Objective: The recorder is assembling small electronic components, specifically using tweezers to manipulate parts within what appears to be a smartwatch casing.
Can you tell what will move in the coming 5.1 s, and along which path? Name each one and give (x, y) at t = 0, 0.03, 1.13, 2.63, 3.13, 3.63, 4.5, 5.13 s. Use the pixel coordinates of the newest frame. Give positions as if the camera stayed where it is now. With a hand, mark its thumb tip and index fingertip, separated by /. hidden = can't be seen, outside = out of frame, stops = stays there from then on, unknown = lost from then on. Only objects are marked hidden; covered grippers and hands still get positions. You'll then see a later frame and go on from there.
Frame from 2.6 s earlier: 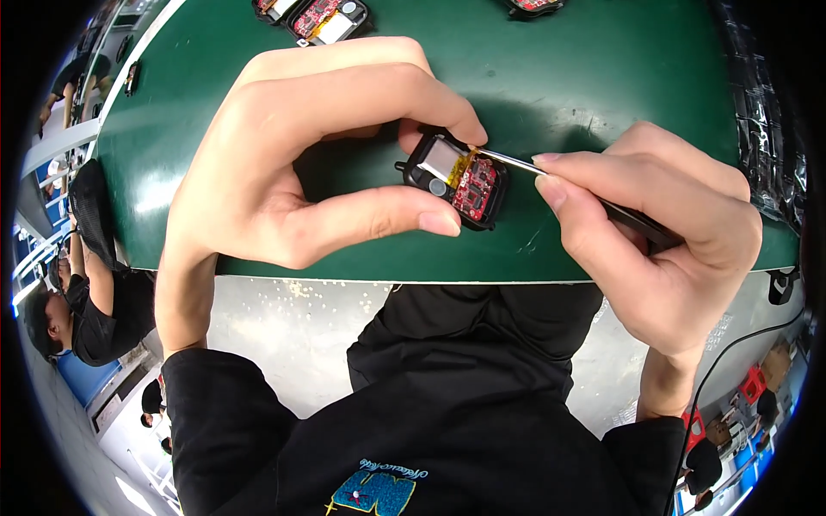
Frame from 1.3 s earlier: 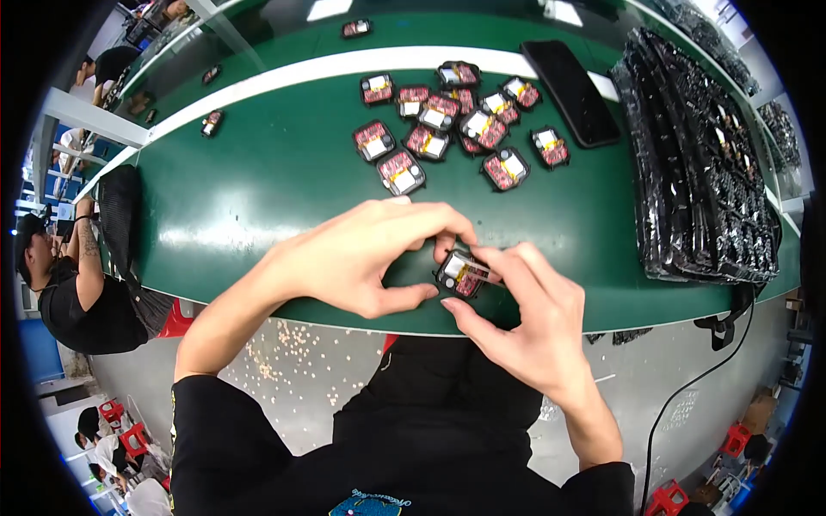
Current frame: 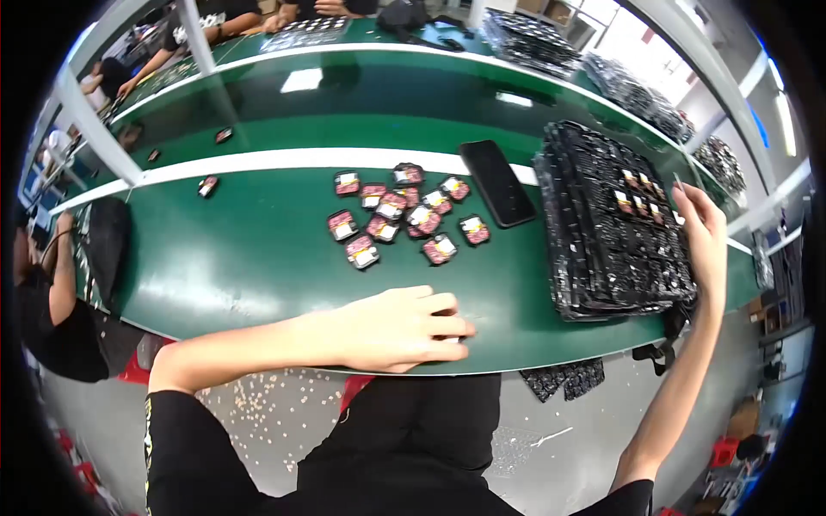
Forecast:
metal tweezers: (679, 184) (673, 182) (470, 327) (464, 330) (464, 332) (461, 332) (445, 324) (661, 184)
open smartwatch casing: (452, 335) (446, 329) (429, 316) (426, 317) (426, 319) (426, 320) (419, 321) (653, 182)
left hand: (432, 349)/(456, 338) (437, 353)/(458, 340) (407, 354)/(425, 305) (402, 354)/(419, 303) (401, 357)/(421, 307) (403, 358)/(419, 307) (400, 341)/(439, 299) (314, 131)/(316, 114)
right hand: (670, 193)/(669, 189) (676, 193)/(666, 186) (470, 333)/(465, 322) (462, 334)/(457, 321) (462, 335)/(457, 322) (458, 335)/(453, 322) (421, 346)/(439, 313) (636, 197)/(650, 191)

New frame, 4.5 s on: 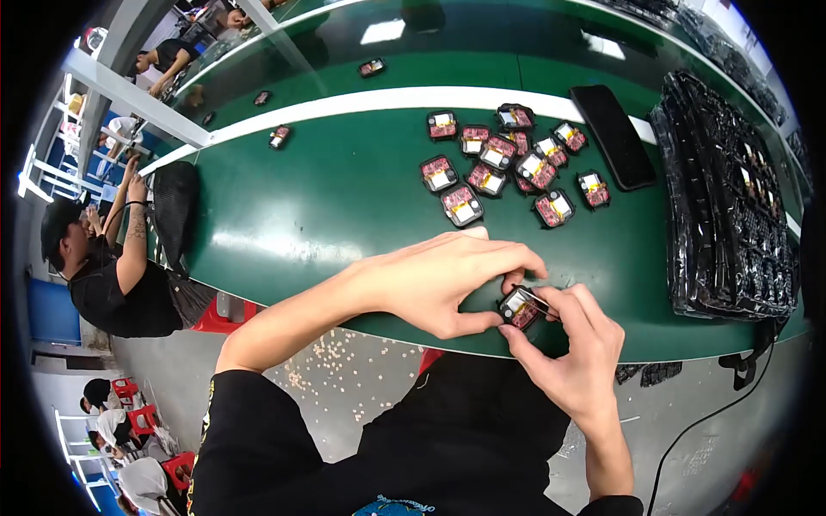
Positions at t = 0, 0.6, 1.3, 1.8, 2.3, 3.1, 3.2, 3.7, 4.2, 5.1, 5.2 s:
metal tweezers: (545, 304) (783, 178) (784, 142) (612, 294) (597, 311) (586, 309) stops
open smartwatch casing: (520, 308) (771, 170) hidden hidden hidden hidden hidden hidden hidden hidden hidden
open smartwatch casing: (372, 67) (387, 62) (562, 322) (553, 296) stops
left hand: (491, 319)/(542, 275) (393, 74)/(394, 57) (524, 330)/(573, 309) (521, 318)/(562, 269) (519, 322)/(553, 281) (520, 326)/(550, 271) (520, 323)/(547, 270) (510, 324)/(543, 273) (515, 331)/(548, 280) stops
right hand: (513, 328)/(539, 291) (762, 188)/(772, 182) (782, 144)/(779, 147) (608, 304)/(608, 284) (588, 316)/(591, 301) (582, 311)/(581, 296) (583, 312)/(584, 293) (581, 314)/(579, 299) (579, 315)/(578, 300) (581, 317)/(579, 304) (586, 315)/(585, 303)

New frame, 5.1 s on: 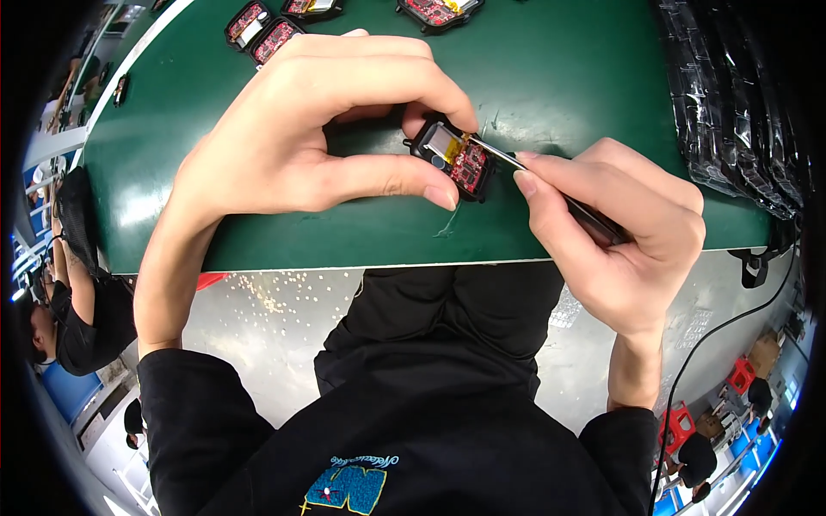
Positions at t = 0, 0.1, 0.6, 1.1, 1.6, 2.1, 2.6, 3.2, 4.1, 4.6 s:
metal tweezers: (542, 178) (544, 177) (494, 150) hidden hidden (638, 216) (517, 155) (518, 152) (515, 149) (507, 150)
open smartwatch casing: (276, 40) (276, 40) (276, 40) (290, 74) (409, 113) (425, 121) (421, 137) (425, 129) (408, 138) (407, 137)
left hand: (425, 215)/(463, 125) (425, 211)/(463, 124) (389, 187)/(456, 108) (287, 140)/(282, 80) (405, 151)/(410, 106) (405, 163)/(426, 83) (402, 198)/(440, 103) (407, 199)/(422, 99) (390, 210)/(417, 103) (393, 206)/(413, 111)
right hand: (540, 180)/(530, 158) (548, 177)/(542, 156) (453, 196)/(479, 126) unknown

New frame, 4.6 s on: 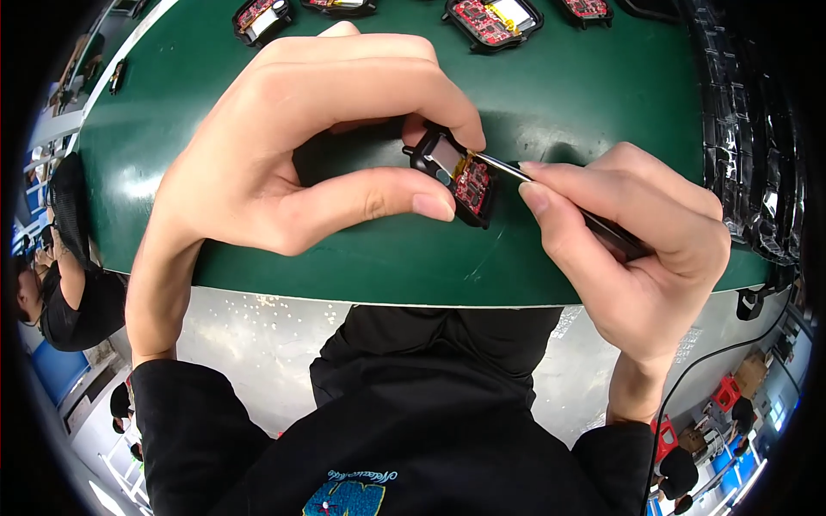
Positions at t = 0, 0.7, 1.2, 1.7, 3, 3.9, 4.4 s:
metal tweezers: (549, 191) (557, 168) (554, 188) hidden (555, 158) (545, 183) (536, 186)
open smartwatch casing: (454, 175) (453, 176) (499, 205) hidden hidden hidden hidden
open smartwatch casing: hidden hidden hidden outside (437, 171) (444, 165) (439, 163)
left hand: (424, 244)/(451, 134) (416, 234)/(475, 128) (417, 91)/(466, 32) outside (415, 200)/(440, 114) (415, 237)/(444, 123) (409, 219)/(436, 116)
right hand: (544, 200)/(536, 172) (551, 183)/(563, 153) (483, 232)/(531, 171) unknown

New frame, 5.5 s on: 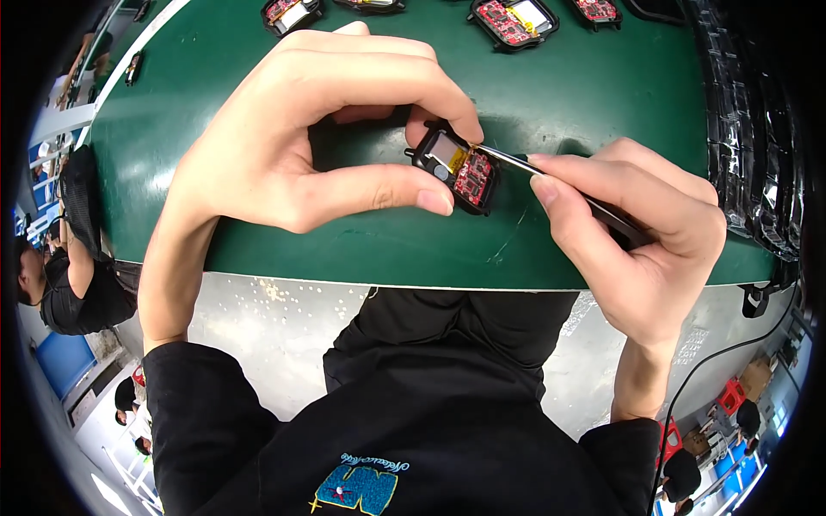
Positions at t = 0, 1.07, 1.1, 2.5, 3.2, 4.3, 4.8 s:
metal tweezers: (555, 182) (510, 147) (507, 152) hidden (608, 183) (587, 199) (589, 202)
open smartwatch casing: hidden hidden hidden (554, 173) (548, 190) (547, 175) (534, 180)
left hand: (411, 222)/(456, 130) (411, 208)/(487, 101) (407, 204)/(488, 98) (501, 213)/(588, 107) (490, 216)/(536, 139) (486, 221)/(518, 126) (466, 226)/(510, 124)
right hand: (553, 191)/(538, 164) (466, 205)/(497, 130) (464, 200)/(494, 131) unknown

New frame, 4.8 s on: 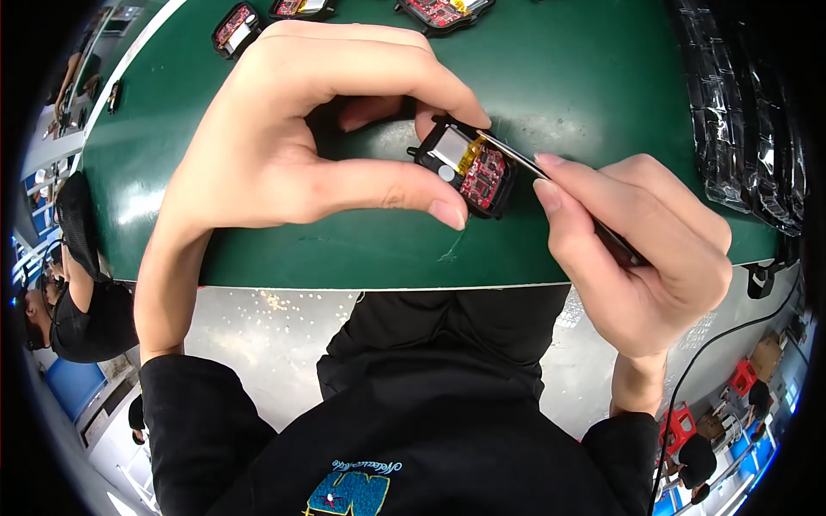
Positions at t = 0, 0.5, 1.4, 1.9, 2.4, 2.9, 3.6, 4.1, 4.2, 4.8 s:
metal tweezers: (555, 186) (554, 187) (552, 190) (553, 194) (546, 200) (559, 171) (512, 178) hidden hidden (676, 280)
open smartwatch casing: (466, 166) (453, 173) (450, 180) (457, 181) (460, 183) (442, 184) (503, 307) hidden hidden hidden
open smartwatch casing: hidden hidden hidden hidden hidden hidden outside outside outside (451, 136)
left hand: (423, 224)/(458, 112) (403, 241)/(455, 121) (418, 242)/(461, 134) (410, 237)/(456, 134) (417, 235)/(461, 140) (431, 220)/(478, 128) outside outside outside (425, 190)/(515, 73)

